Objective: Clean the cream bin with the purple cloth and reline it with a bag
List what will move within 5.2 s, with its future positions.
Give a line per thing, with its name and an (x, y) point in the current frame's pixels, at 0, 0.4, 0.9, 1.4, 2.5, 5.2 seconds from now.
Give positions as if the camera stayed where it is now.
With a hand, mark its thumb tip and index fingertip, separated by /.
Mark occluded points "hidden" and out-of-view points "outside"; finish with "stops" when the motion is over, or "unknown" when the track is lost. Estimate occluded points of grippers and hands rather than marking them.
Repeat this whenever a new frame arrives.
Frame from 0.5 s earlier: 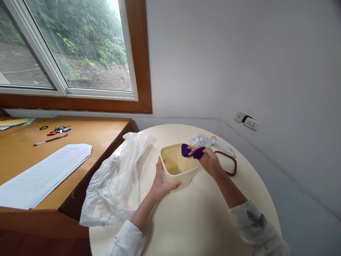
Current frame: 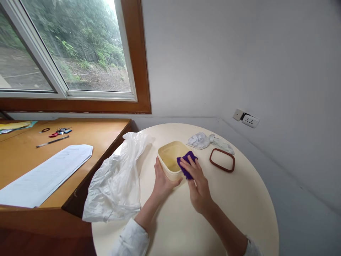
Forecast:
cream plastic bin: (175, 160) (175, 159) (174, 158) (177, 158) (195, 160) (195, 160)
purple cloth: (187, 164) (175, 204) (205, 180) (205, 178) (208, 175) (216, 177)
large white plastic bag: (117, 181) (117, 181) (117, 181) (117, 181) (117, 181) (191, 208)
right hand: (189, 177)/(181, 163) (189, 180)/(176, 169) (204, 169)/(201, 165) (208, 170)/(206, 164) (200, 174)/(199, 164) (210, 205)/(199, 187)

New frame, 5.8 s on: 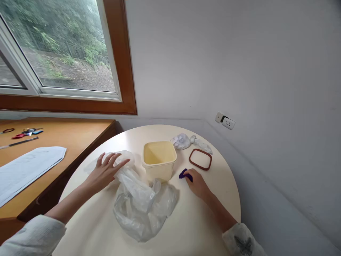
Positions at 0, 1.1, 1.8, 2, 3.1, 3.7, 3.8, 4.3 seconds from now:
purple cloth: (185, 175) (194, 168) (202, 180) (209, 190) (198, 192) (220, 168) (210, 172) (211, 175)
large white plastic bag: (140, 199) (129, 195) stops
brown bin rim ring: (200, 159) (207, 165) (194, 168) (185, 163) (175, 175) (200, 175) (196, 176) (195, 178)
left hand: (112, 171)/(128, 160) (117, 180)/(123, 175) (194, 150)/(190, 169) (171, 142)/(168, 155) (155, 149)/(148, 167) (206, 192)/(203, 193) (205, 193)/(202, 193) (110, 184)/(140, 170)
right hand: (188, 176)/(184, 175) (196, 165)/(197, 165) (209, 180)/(202, 171) (215, 184)/(206, 177) (204, 189)/(193, 185) (224, 168)/(222, 162) (213, 172)/(211, 165) (211, 170)/(212, 161)

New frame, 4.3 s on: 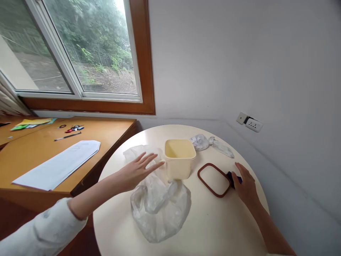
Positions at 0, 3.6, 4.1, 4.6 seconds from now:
purple cloth: (233, 179) (227, 174) stops
large white plastic bag: (157, 199) hidden (189, 134) (182, 150)

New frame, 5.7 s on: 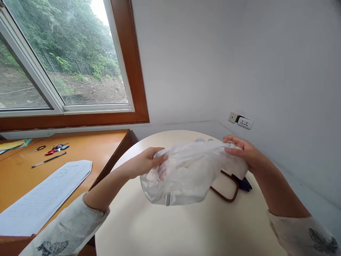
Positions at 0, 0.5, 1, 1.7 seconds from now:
large white plastic bag: (189, 171) (182, 161) (183, 170) (190, 179)
left hand: (171, 157)/(167, 164) (165, 152)/(164, 155) (159, 172)/(158, 160) (184, 207)/(192, 206)
right hand: (224, 149)/(222, 143) (200, 151)/(199, 144) (200, 160)/(198, 150) (215, 182)/(209, 180)

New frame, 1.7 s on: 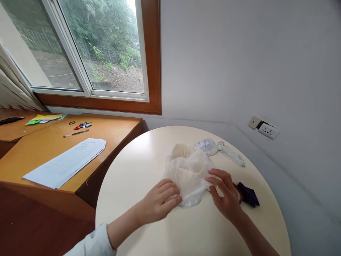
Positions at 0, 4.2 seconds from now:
large white plastic bag: (186, 176) (182, 195)
left hand: (175, 202)/(183, 203) (165, 158)/(162, 158)
right hand: (213, 185)/(206, 182) (180, 172)/(175, 170)

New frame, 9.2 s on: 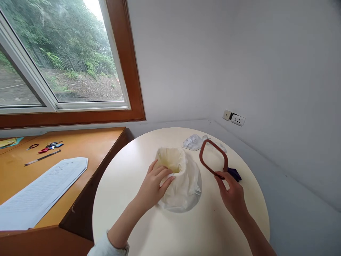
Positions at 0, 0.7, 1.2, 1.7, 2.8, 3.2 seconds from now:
brown bin rim ring: (214, 159) (176, 164) (169, 156) (169, 157) stops
left hand: (171, 177)/(174, 176) (161, 157)/(155, 142) (154, 158)/(154, 150) (160, 168)/(157, 158) (160, 174)/(159, 159) (161, 175)/(159, 159)
right hand: (216, 178)/(215, 175) (196, 181)/(188, 179) (189, 159)/(183, 153) (188, 156)/(181, 150) (182, 163)/(180, 151) (183, 163)/(181, 150)

